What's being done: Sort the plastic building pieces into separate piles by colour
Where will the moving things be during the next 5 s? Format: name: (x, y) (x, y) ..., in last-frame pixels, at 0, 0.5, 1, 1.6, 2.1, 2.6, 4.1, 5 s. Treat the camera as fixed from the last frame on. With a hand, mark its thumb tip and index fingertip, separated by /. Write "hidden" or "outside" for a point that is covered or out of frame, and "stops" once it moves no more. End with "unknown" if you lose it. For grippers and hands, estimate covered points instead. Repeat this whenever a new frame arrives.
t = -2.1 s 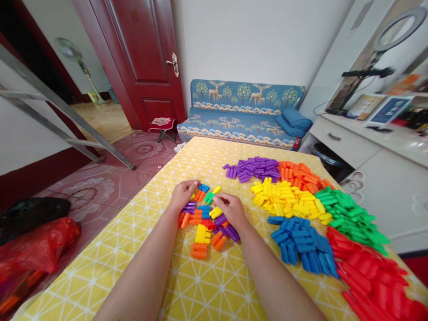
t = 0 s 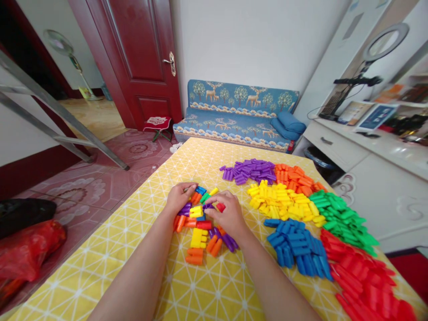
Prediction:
purple building piece: (209, 207) (242, 164) (248, 163) hidden hidden hidden hidden hidden
purple building piece: (185, 210) (185, 210) (185, 210) (185, 210) (185, 210) (186, 210) (218, 198) (224, 190)
red building piece: (221, 207) (213, 200) stops
left hand: (197, 186)/(198, 185) (195, 186)/(198, 184) (195, 186)/(198, 185) (195, 186)/(198, 185) (197, 186)/(198, 188) (182, 217)/(185, 209) (217, 194)/(218, 195) (210, 198)/(211, 193)
right hand: (208, 208)/(206, 204) (245, 158)/(247, 159) (248, 160)/(247, 162) (234, 224)/(235, 216) (215, 206)/(214, 206) (217, 206)/(215, 207) (217, 203)/(216, 200) (228, 187)/(228, 183)

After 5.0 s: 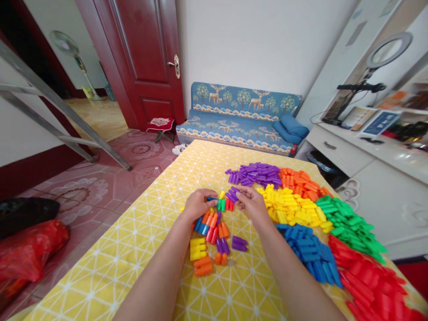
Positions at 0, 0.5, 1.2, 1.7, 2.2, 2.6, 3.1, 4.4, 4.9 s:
purple building piece: (232, 194) (248, 172) hidden hidden hidden hidden hidden hidden hidden
purple building piece: (239, 243) (239, 243) (239, 243) (239, 243) (239, 243) (239, 243) (239, 243) (267, 162) (264, 164)
right hand: (236, 191)/(235, 187) (248, 173)/(244, 171) unknown

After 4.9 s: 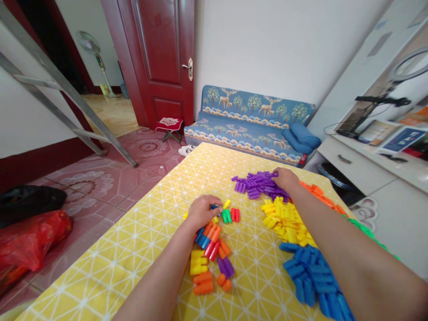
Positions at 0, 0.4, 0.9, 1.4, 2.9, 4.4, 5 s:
green building piece: (227, 217) (227, 217) (227, 217) (226, 216) (388, 266) hidden hidden
red building piece: (235, 215) (235, 215) (235, 215) (235, 214) (232, 241) hidden hidden
red building piece: (212, 250) (212, 250) (212, 250) (212, 250) (212, 250) (221, 246) (232, 232)
left hand: (222, 209)/(224, 205) (221, 210)/(224, 205) (222, 210)/(224, 205) (221, 209)/(223, 205) (221, 209)/(222, 206) (214, 187)/(215, 180) (228, 233)/(234, 220)
right hand: (273, 178)/(273, 174) (267, 172)/(264, 170) (250, 178)/(246, 180) (231, 213)/(227, 204) (381, 270)/(370, 254) (217, 253)/(219, 229) (235, 237)/(232, 227)

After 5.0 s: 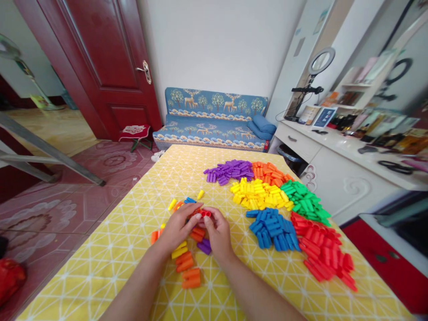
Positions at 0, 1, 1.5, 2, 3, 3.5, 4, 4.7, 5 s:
red building piece: hidden (210, 212) (216, 218) (217, 218) (211, 234) stops
orange building piece: hidden (192, 214) (198, 216) (196, 209) (214, 206) (275, 156) (280, 172) hidden hidden
blue building piece: hidden (196, 206) (206, 209) (196, 198) stops
orange building piece: (197, 234) (197, 234) (197, 234) (197, 234) (197, 234) (197, 234) (197, 234) (192, 250) (196, 253)
left hand: (200, 215)/(205, 204) (197, 215)/(194, 227) (202, 221)/(201, 227) (198, 212)/(199, 215) (200, 215)/(204, 212) (199, 215)/(203, 214) (199, 215)/(203, 214) (197, 215)/(201, 212) (196, 212)/(200, 210)
right hand: (206, 216)/(203, 209) (216, 208)/(214, 210) (206, 213)/(205, 216) (211, 209)/(212, 204) (219, 208)/(219, 206) (279, 155)/(279, 157) (285, 157)/(283, 157) (181, 275)/(185, 243) (194, 256)/(191, 252)

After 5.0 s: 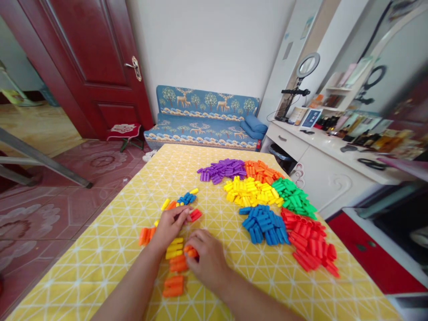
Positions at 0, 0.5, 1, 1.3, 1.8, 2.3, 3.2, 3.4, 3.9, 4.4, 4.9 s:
red building piece: (195, 215) (194, 215) (188, 229) (179, 234) (315, 232) (317, 243) hidden hidden hidden hidden hidden
orange building piece: (171, 206) (171, 206) (175, 208) (177, 210) (176, 211) (177, 210) (198, 225) (199, 225) (203, 224) stops
orange building piece: (191, 251) (198, 223) (195, 228) (193, 231) (190, 236) stops
left hand: (190, 211)/(194, 209) (162, 199)/(166, 198) (174, 217)/(181, 204) (176, 216)/(183, 206) (178, 216)/(181, 206) (177, 212)/(181, 206) (195, 217)/(197, 216) (197, 220)/(198, 218) stops
right hand: (189, 255)/(185, 251) (198, 229)/(197, 210) (186, 233)/(187, 222) (178, 239)/(175, 226) (308, 237)/(312, 227) (308, 238)/(306, 231) (200, 232)/(200, 223) (202, 231)/(201, 221) (207, 228)/(205, 221) stops

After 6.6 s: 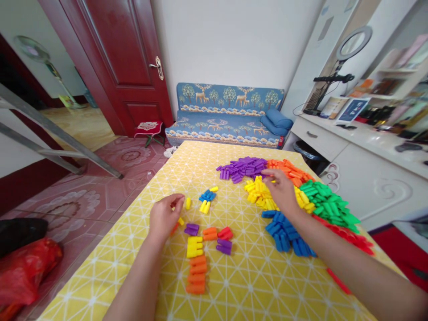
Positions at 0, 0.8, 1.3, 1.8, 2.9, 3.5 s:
yellow three-prong building piece: (195, 246) (199, 238) (200, 240) (280, 187) hidden hidden
small yellow building piece: (181, 220) (181, 222) (198, 224) (197, 222) (215, 220) (229, 216)
left hand: (183, 199)/(184, 198) (190, 227)/(193, 219) (199, 215)/(204, 212) (202, 226)/(204, 216) (213, 222)/(215, 217) (207, 215)/(210, 204)
right hand: (266, 180)/(262, 174) (205, 255)/(197, 231) (207, 244)/(198, 238) (285, 190)/(288, 185) (216, 228)/(211, 213) (228, 214)/(228, 209)

